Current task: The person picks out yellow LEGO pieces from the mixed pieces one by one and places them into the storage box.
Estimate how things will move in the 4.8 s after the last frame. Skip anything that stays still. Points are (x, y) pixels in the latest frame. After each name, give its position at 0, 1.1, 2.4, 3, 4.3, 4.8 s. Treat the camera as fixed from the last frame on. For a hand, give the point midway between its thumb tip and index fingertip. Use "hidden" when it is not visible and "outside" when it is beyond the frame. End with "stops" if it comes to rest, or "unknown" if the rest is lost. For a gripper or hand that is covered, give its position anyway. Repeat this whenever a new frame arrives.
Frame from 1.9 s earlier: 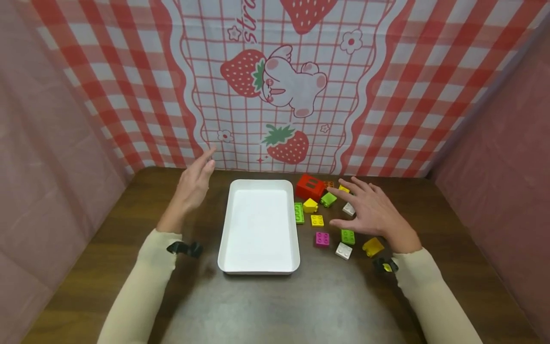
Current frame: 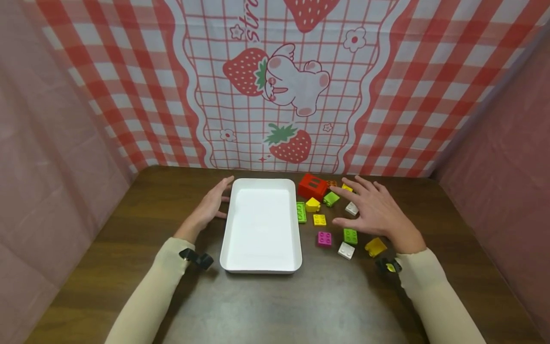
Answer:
left hand: (236, 178) (239, 185) (242, 193) stops
right hand: (338, 203) (337, 203) (347, 200) (382, 197) (390, 227) (386, 232)

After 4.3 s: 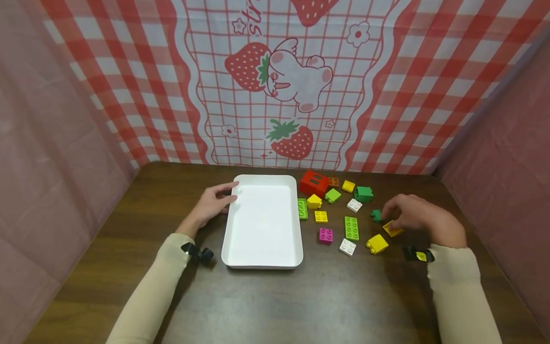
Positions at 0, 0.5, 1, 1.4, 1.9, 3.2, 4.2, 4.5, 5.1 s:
translucent yellow LEGO brick: (393, 229) (389, 228) (388, 228) (387, 228) (385, 225) (376, 197) (370, 189) (368, 191) (365, 191)
right hand: (392, 225) (388, 229) (387, 231) (387, 232) (382, 228) (370, 200) (365, 191) stops

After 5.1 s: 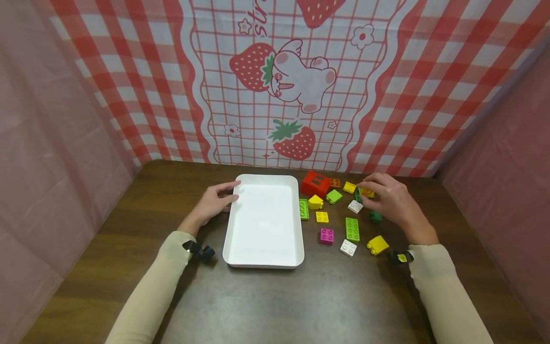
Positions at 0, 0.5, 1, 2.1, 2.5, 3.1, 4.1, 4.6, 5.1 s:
translucent yellow LEGO brick: (367, 192) (368, 187) (372, 177) (363, 176) (356, 176) (346, 172) (332, 167) (320, 166) (308, 165)
right hand: (362, 193) (364, 189) (367, 180) (359, 178) (353, 178) (342, 175) (327, 169) (316, 168) (306, 166)

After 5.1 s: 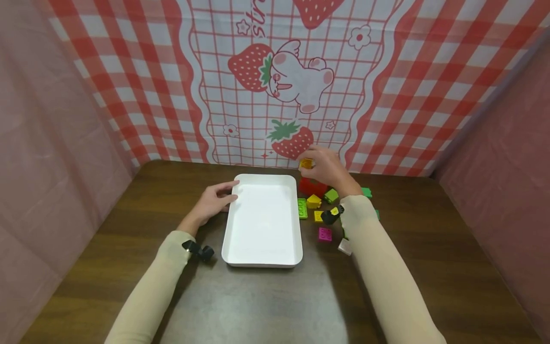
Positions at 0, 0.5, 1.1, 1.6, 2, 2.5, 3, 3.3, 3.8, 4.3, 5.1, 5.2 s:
translucent yellow LEGO brick: (306, 164) (295, 161) (285, 163) (281, 173) (277, 181) (276, 189) (274, 192) stops
right hand: (304, 166) (293, 164) (284, 167) (278, 177) (275, 185) (274, 192) (274, 197) (273, 197) (273, 197) (273, 197) (275, 191) (276, 190)

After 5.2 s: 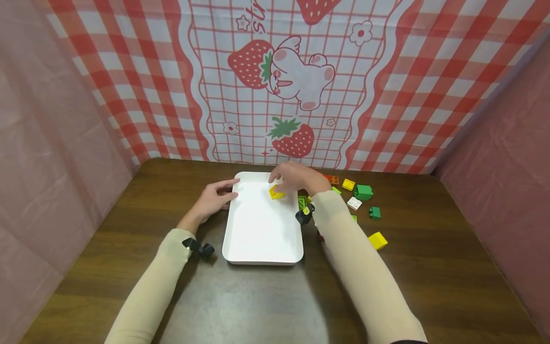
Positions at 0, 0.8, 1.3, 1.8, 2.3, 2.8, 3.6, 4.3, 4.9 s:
right hand: (277, 188) (282, 187) (290, 187) (299, 190) (308, 191) (309, 195) (311, 199) (313, 202) (312, 205)

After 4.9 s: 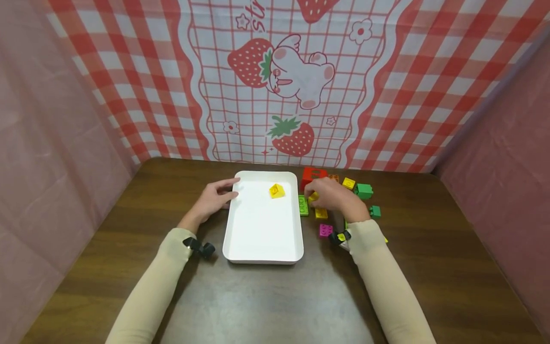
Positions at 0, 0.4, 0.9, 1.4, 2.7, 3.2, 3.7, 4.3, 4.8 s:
yellow sloped LEGO brick: (314, 198) (314, 198) (314, 197) (314, 194) (308, 182) (301, 183) (294, 180) (279, 182) (276, 191)
right hand: (312, 204) (313, 204) (313, 204) (313, 199) (307, 186) (299, 188) (293, 186) (278, 189) (277, 199)

